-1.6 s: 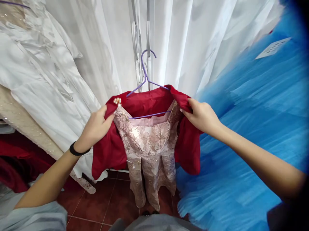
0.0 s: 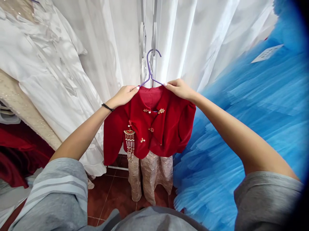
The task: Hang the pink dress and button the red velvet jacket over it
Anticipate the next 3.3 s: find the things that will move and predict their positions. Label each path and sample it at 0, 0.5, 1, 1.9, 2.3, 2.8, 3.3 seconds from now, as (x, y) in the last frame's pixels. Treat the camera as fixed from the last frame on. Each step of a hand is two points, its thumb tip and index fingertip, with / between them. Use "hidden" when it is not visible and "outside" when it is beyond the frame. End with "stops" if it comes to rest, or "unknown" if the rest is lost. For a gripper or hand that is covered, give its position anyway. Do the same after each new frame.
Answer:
left hand: (140, 86)/(135, 96) (145, 118)/(154, 109) (157, 93)/(157, 97) (138, 111)/(136, 112) (137, 111)/(135, 112) (135, 110)/(133, 112) (129, 103)/(127, 97)
right hand: (162, 84)/(167, 94) (155, 126)/(159, 115) (142, 135)/(140, 120) (169, 146)/(170, 146) (179, 144)/(172, 139) (168, 150)/(169, 150) (193, 132)/(201, 128)

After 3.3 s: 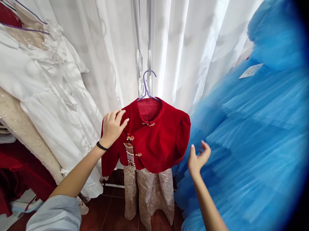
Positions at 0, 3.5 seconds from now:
left hand: (127, 118)/(125, 112) (111, 121)/(107, 113)
right hand: (193, 145)/(200, 140) (188, 127)/(190, 119)

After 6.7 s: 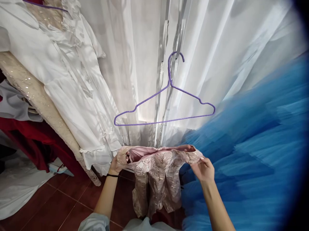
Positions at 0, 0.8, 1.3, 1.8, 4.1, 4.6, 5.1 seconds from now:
pink brocade dress: (158, 172) (145, 164) (161, 154) (169, 153) (160, 152) stops
red velvet jacket: hidden hidden hidden hidden hidden (153, 210) (151, 194)
left hand: (124, 153)/(125, 152) (124, 112)/(123, 107) (129, 109)/(130, 109) (127, 109)/(127, 104) unknown
right hand: (198, 156)/(192, 150) (187, 138)/(190, 130) (219, 127)/(221, 121) (203, 106)/(210, 109) unknown

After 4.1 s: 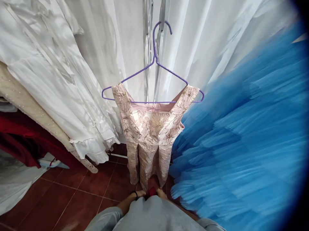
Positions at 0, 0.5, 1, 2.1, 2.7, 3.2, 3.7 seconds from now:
red velvet jacket: hidden (148, 184) (144, 171) (132, 159) (141, 161) (163, 177) (157, 162)

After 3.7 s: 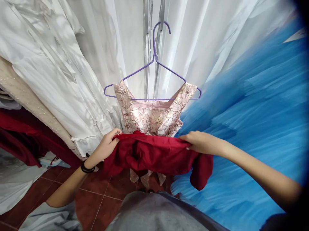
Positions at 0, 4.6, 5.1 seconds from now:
pink brocade dress: (152, 123) (152, 123) (160, 133)
red velvet jacket: (157, 156) (131, 109) (153, 104)
left hand: (117, 135)/(118, 134) (138, 77)/(128, 85) (138, 80)/(130, 85)

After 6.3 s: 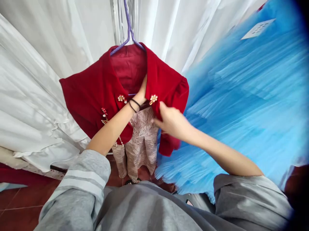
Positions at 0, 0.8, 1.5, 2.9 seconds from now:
pink brocade dress: (137, 140) (131, 151) (131, 151) (125, 138)
red velvet jacket: (128, 93) (130, 103) (131, 110) (121, 84)
purple hanger: (130, 38) (130, 37) (130, 37) outside

